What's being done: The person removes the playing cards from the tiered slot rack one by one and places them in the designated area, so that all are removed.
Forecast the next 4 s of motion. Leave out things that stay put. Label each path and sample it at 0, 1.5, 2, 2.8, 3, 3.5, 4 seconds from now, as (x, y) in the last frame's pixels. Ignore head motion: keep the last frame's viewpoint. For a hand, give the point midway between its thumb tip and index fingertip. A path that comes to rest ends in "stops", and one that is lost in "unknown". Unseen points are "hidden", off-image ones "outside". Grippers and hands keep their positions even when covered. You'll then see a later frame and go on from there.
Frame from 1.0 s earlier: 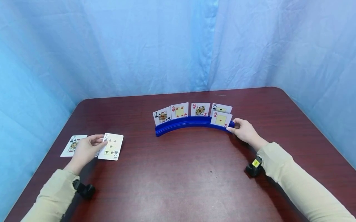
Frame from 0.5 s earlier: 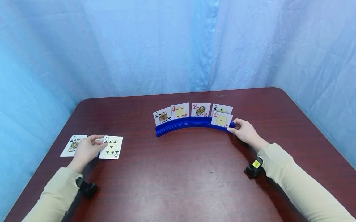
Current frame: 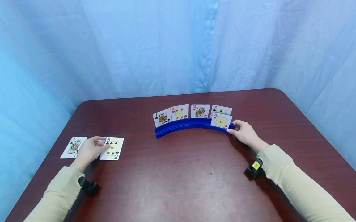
left hand: (111, 143) (114, 144) (114, 143) (113, 133) (116, 129) (133, 121) (158, 112)

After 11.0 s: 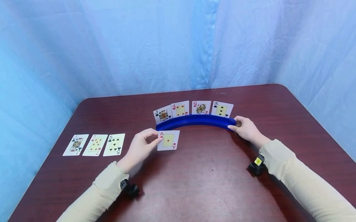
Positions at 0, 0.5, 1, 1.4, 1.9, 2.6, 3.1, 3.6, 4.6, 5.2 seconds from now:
ace of diamonds card: (168, 141) (158, 143) (142, 143) (136, 141) (131, 142) (133, 143) (134, 140) (135, 140) (132, 139) (132, 139)
left hand: (166, 137) (154, 139) (140, 141) (133, 137) (130, 137) (132, 138) (132, 137) (132, 137) (130, 129) (140, 119)

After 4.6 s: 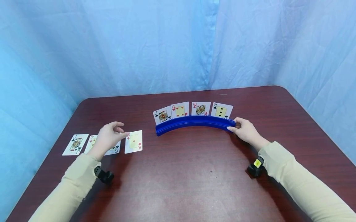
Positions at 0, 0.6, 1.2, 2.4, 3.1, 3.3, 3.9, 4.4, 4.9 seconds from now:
jack of spades card: (162, 115) (162, 115) (162, 115) (163, 116) (163, 116) (163, 116) (161, 116) (155, 116) (145, 122)
left hand: (129, 129) (140, 120) (154, 112) (162, 114) (161, 117) (161, 117) (159, 116) (153, 116) (144, 121)

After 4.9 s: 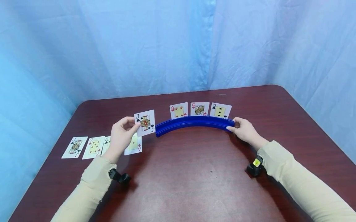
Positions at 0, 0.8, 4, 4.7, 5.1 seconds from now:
jack of spades card: (145, 123) (117, 138) (58, 180) (63, 177) (63, 177)
left hand: (143, 122) (114, 137) (55, 175) (64, 157) (80, 144)

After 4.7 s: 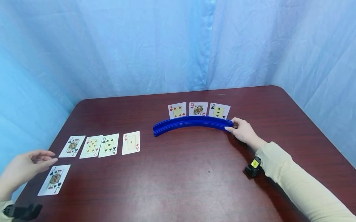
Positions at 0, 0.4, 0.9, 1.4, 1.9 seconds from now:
left hand: (60, 156) (77, 143) (104, 126) (135, 112) unknown

